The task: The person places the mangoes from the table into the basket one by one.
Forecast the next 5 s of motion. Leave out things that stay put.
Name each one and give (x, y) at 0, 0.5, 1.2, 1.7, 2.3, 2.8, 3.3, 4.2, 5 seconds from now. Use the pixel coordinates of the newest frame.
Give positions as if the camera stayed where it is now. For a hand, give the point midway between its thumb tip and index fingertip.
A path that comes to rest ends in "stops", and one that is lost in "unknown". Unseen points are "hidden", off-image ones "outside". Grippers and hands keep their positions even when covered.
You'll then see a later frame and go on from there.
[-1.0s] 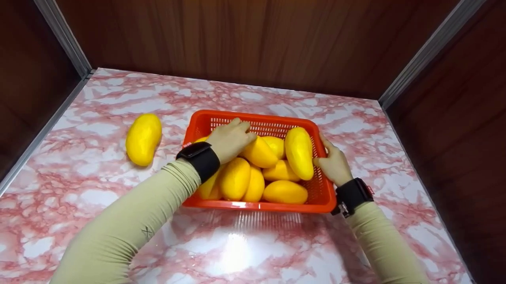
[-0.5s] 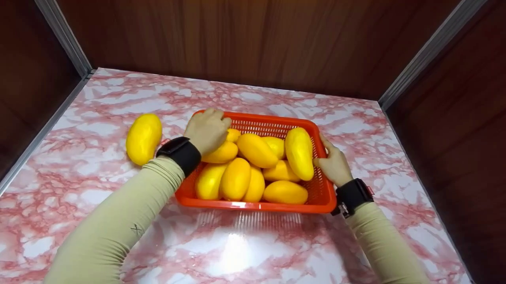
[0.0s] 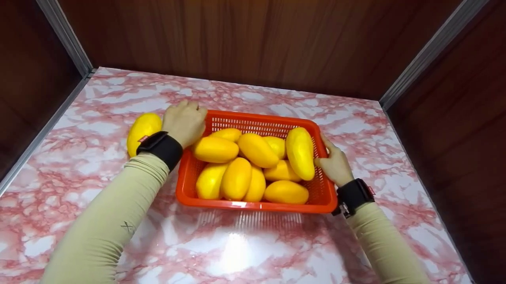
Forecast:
large yellow mango: (144, 136) (144, 136) (144, 136) (144, 136) (149, 136) (150, 135) (155, 124) (172, 111) (196, 108)
left hand: (207, 114) (190, 109) (171, 117) (160, 128) (156, 131) (155, 130) (156, 121) (169, 114) (188, 110)

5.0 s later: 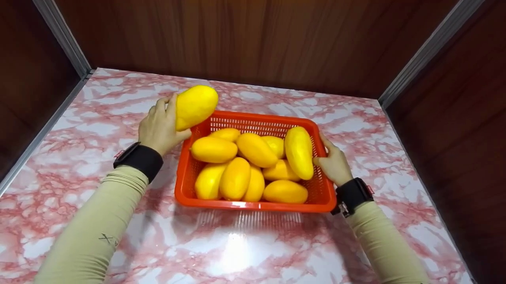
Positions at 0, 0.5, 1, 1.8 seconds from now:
large yellow mango: (193, 108) (208, 111) (216, 116) hidden
left hand: (187, 110) (201, 112) (210, 115) unknown

